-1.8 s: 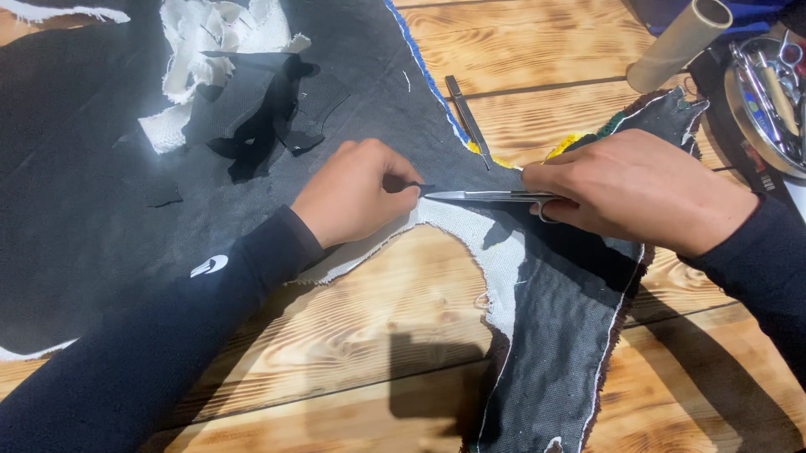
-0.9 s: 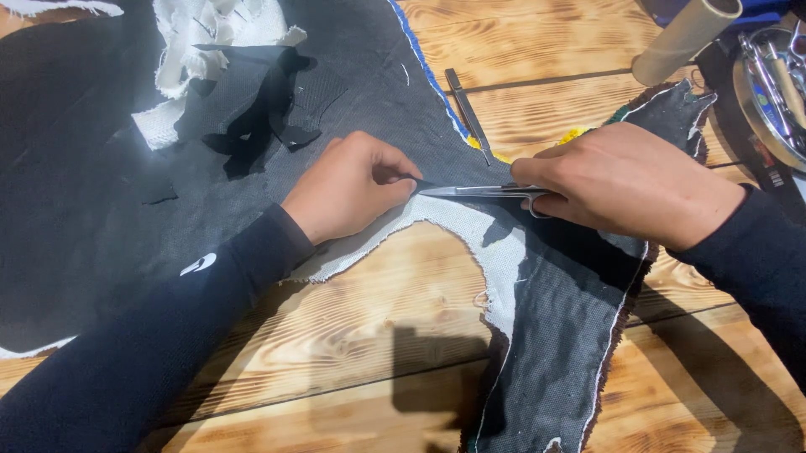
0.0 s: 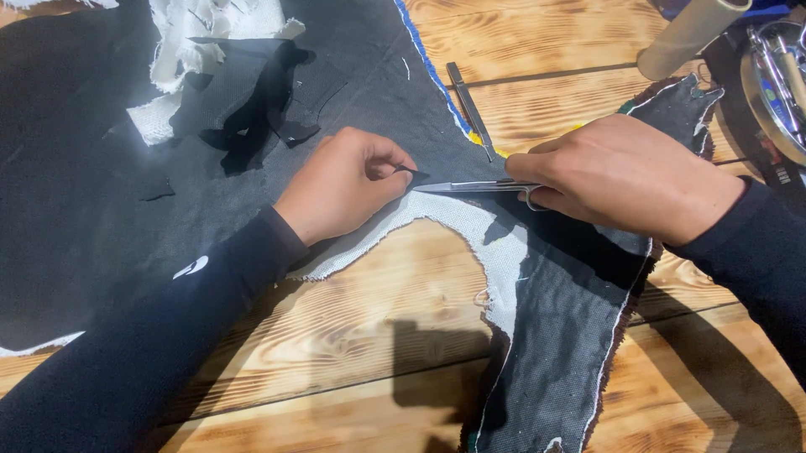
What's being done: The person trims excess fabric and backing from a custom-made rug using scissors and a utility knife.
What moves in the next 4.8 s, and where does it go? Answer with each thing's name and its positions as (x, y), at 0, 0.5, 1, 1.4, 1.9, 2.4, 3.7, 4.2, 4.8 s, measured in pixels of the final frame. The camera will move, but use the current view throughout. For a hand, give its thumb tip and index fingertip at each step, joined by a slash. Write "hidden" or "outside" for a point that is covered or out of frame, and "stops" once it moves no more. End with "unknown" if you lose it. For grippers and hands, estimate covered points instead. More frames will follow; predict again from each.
small steel scissors: (480, 187) (486, 189) (484, 192) (484, 198) (475, 194) (472, 194) (477, 190) (477, 185) (469, 137)
custom rug with black backing: (335, 138) (339, 137) (345, 135) (344, 134) (343, 135) (341, 135) (348, 140) (345, 144) (336, 165)
left hand: (404, 181)/(407, 168) (400, 190)/(397, 181) (407, 186)/(401, 173) (402, 180)/(400, 170) (402, 179)/(396, 171) (390, 173)/(389, 175) (384, 176)/(388, 170) (375, 181)/(380, 178) (404, 261)/(402, 194)
right hand: (529, 204)/(528, 179) (543, 224)/(547, 181) (530, 220)/(534, 184) (534, 231)/(540, 191) (519, 229)/(531, 192) (523, 228)/(530, 191) (526, 220)/(527, 183) (526, 204)/(527, 173) (509, 176)/(510, 148)

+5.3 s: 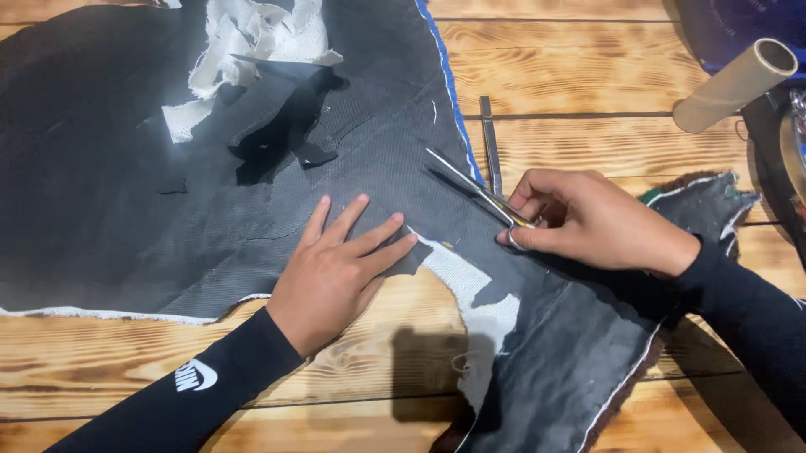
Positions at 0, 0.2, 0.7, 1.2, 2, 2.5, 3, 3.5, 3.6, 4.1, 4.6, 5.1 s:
small steel scissors: (481, 194) (467, 208) (429, 214) (430, 211) (436, 215) (442, 216) (401, 138) (391, 177) (377, 172) stops
slim metal utility knife: (491, 148) (491, 148) (491, 148) (491, 148) (491, 148) (491, 148) (491, 148) (491, 148) (490, 151) (486, 158) (475, 216) (467, 225)
custom rug with black backing: (356, 166) (350, 181) (336, 187) (338, 184) (343, 184) (348, 185) (348, 184) (360, 196) (359, 197) (349, 191) (344, 185) (344, 185)
left hand: (386, 279)/(412, 238) (383, 287)/(394, 241) (361, 263)/(365, 242) (364, 257)/(366, 240) (364, 251)/(363, 250) (363, 250)/(363, 252) (375, 239)/(369, 251) (391, 241)/(389, 232) (391, 245)/(388, 229) (363, 260)/(382, 218) (356, 246)/(377, 214) (348, 234)/(357, 199)
right hand: (514, 237)/(521, 216) (498, 253)/(511, 224) (492, 213)/(479, 188) (483, 206)/(477, 190) (490, 217)/(477, 193) (489, 211)/(479, 192) (421, 160)/(438, 142) (420, 173)/(429, 158) (443, 161)/(462, 145) (510, 178)/(510, 139) (494, 226)/(480, 197) (480, 247)/(468, 218)

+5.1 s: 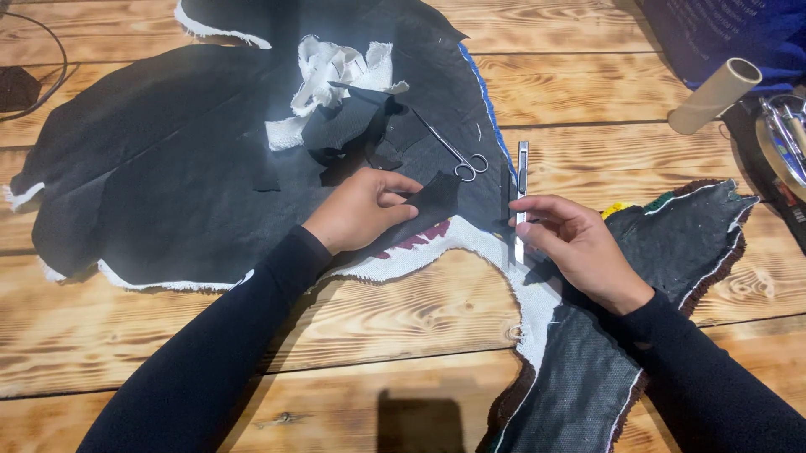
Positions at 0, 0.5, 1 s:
slim metal utility knife: (521, 201) (551, 169) (552, 175)
left hand: (413, 214)/(419, 188) (393, 239)/(405, 198) (389, 250)/(399, 205)
right hand: (522, 233)/(512, 209) (534, 188)/(529, 179) (412, 232)/(415, 216)

